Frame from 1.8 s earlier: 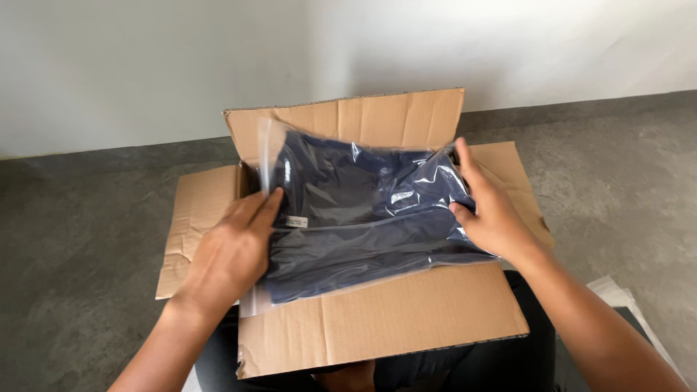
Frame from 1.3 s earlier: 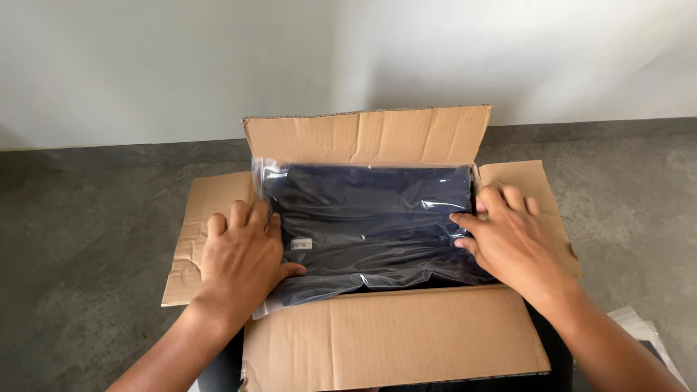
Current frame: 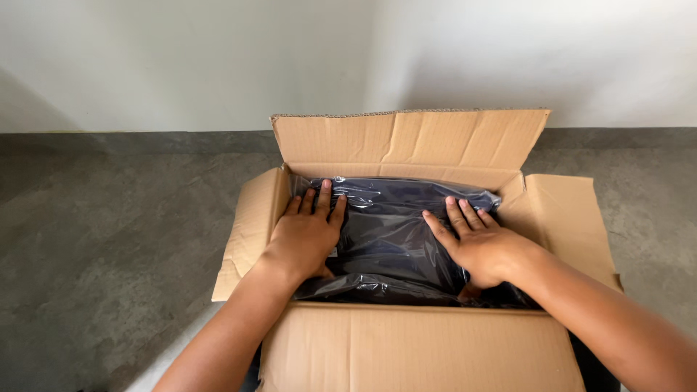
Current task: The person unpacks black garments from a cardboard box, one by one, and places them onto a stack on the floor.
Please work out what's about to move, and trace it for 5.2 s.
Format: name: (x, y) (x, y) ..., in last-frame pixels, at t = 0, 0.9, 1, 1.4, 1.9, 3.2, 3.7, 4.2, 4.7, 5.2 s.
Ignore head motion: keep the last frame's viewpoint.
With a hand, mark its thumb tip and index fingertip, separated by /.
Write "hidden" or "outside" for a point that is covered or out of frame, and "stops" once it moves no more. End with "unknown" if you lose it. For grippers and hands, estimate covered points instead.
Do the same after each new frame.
navy garment in clear plastic bag: (390, 242) (395, 243) (391, 242) (389, 245) (394, 231) (368, 196) stops
left hand: (325, 283)/(341, 200) (371, 287)/(359, 268) (369, 266)/(360, 244) (340, 287)/(366, 224) (358, 259)/(361, 234) (513, 286)/(522, 268) outside outside/(660, 366) outside/(625, 361) outside
right hand: (467, 305)/(428, 217) (412, 233)/(405, 222) (418, 243)/(403, 208) (412, 264)/(382, 227) (441, 260)/(432, 237) (621, 271)/(621, 256) outside outside outside outside

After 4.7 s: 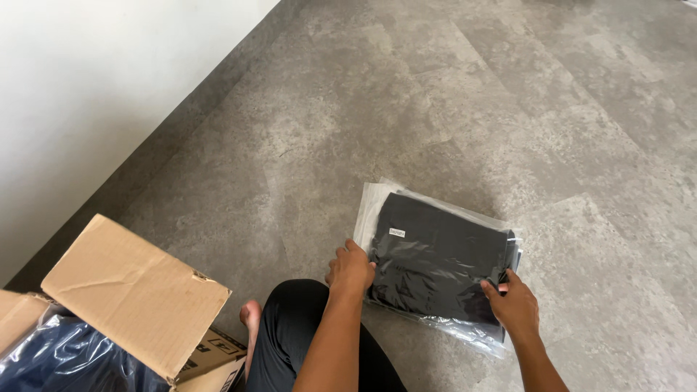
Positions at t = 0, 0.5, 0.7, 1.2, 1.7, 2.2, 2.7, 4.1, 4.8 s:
black garment in clear plastic bag: (439, 264) (448, 267) (449, 275) (452, 280) (462, 276) (493, 264) (362, 274) outside outside
left hand: (373, 265)/(346, 243) (369, 266)/(372, 255) (394, 245)/(366, 240) (383, 257)/(389, 243) (380, 243)/(394, 233) (405, 218)/(421, 208) (200, 251)/(230, 228) outside outside
right hand: (484, 280)/(510, 269) (513, 293)/(509, 286) (502, 280)/(498, 284) (506, 290)/(500, 279) (528, 287)/(522, 271) (560, 271)/(554, 254) (464, 225)/(449, 199) outside outside/(25, 381)

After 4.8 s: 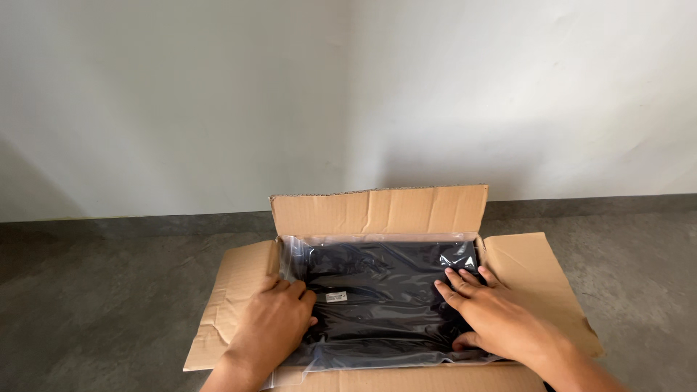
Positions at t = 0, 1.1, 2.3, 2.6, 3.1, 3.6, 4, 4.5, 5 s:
black garment in clear plastic bag: (383, 303) (381, 312) (380, 313) (381, 308) (371, 301) (388, 303) (374, 301) (354, 279) (354, 279)
left hand: (313, 324)/(303, 306) (327, 358)/(332, 267) (345, 317)/(348, 289) (342, 311)/(345, 278) (360, 293)/(362, 273) (405, 278)/(403, 270) (441, 283)/(436, 275) outside outside
right hand: (454, 345)/(438, 282) (454, 353)/(411, 273) (410, 333)/(385, 304) (418, 298)/(406, 272) (423, 287)/(411, 269) (430, 283)/(419, 270) (490, 291)/(485, 268) outside outside

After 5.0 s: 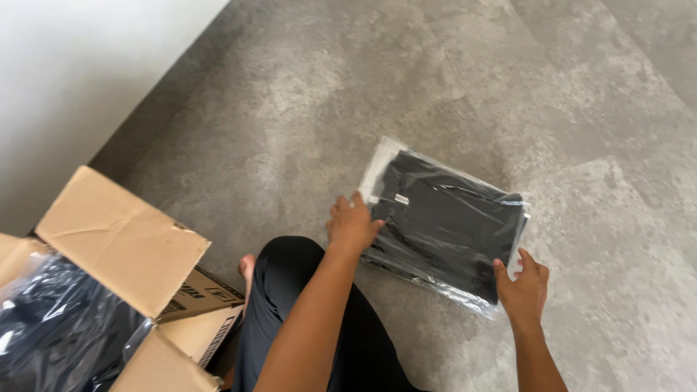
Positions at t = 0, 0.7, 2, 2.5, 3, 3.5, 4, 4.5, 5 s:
black garment in clear plastic bag: (444, 226) (449, 225) (454, 247) (408, 320) (281, 275) hidden outside outside outside
left hand: (381, 223)/(355, 195) (366, 216)/(363, 213) (387, 215)/(390, 209) (382, 201)/(383, 180) (123, 273)/(111, 177) outside outside outside outside
right hand: (498, 262)/(522, 250) (507, 266)/(517, 262) (509, 275)/(514, 259) unknown

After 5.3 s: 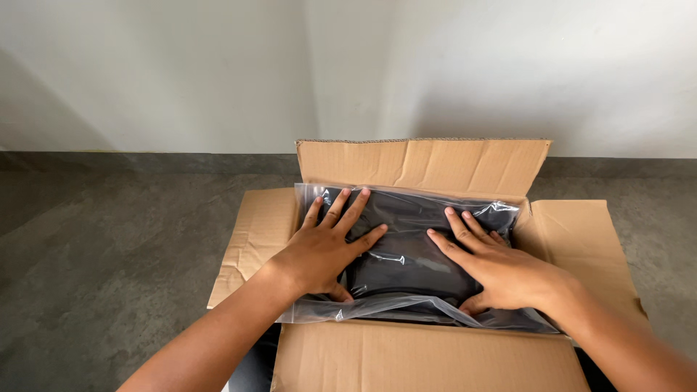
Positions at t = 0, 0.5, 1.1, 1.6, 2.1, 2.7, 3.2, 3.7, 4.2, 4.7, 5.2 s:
black garment in clear plastic bag: (405, 256) (402, 267) (405, 253) (399, 256) (404, 247) (401, 241) (448, 250) stops
left hand: (345, 305)/(383, 227) (345, 303)/(379, 225) (342, 295)/(380, 227) (337, 309)/(372, 251) (363, 274)/(388, 255) (506, 288)/(516, 288) outside outside outside outside outside
right hand: (459, 321)/(431, 236) (454, 318)/(426, 231) (454, 315)/(429, 232) (434, 329)/(414, 269) (438, 292)/(434, 242) (665, 324)/(656, 303) outside outside outside outside outside

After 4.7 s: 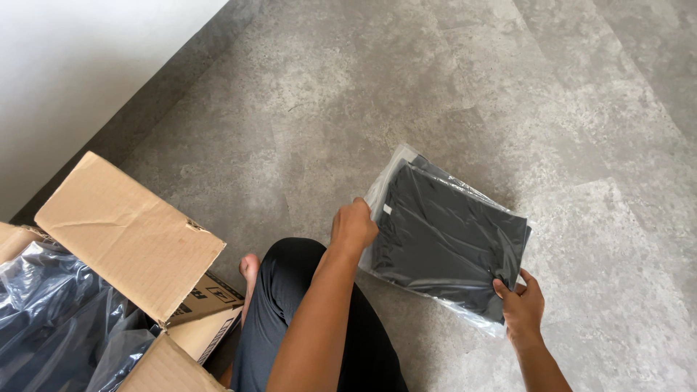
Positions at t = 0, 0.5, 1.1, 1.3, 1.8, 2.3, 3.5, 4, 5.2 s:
black garment in clear plastic bag: (446, 240) (450, 253) (448, 256) (450, 261) (472, 243) (375, 233) outside outside outside
left hand: (367, 224)/(365, 218) (395, 257)/(372, 200) (393, 229)/(386, 206) (389, 230)/(388, 206) (415, 192)/(421, 156) (216, 233)/(236, 159) outside outside outside
right hand: (495, 281)/(519, 271) (508, 275)/(516, 272) (504, 269)/(497, 267) (498, 280)/(497, 272) (523, 260)/(525, 253) (484, 204)/(485, 188) (101, 290)/(33, 205) outside (149, 304)/(40, 313)

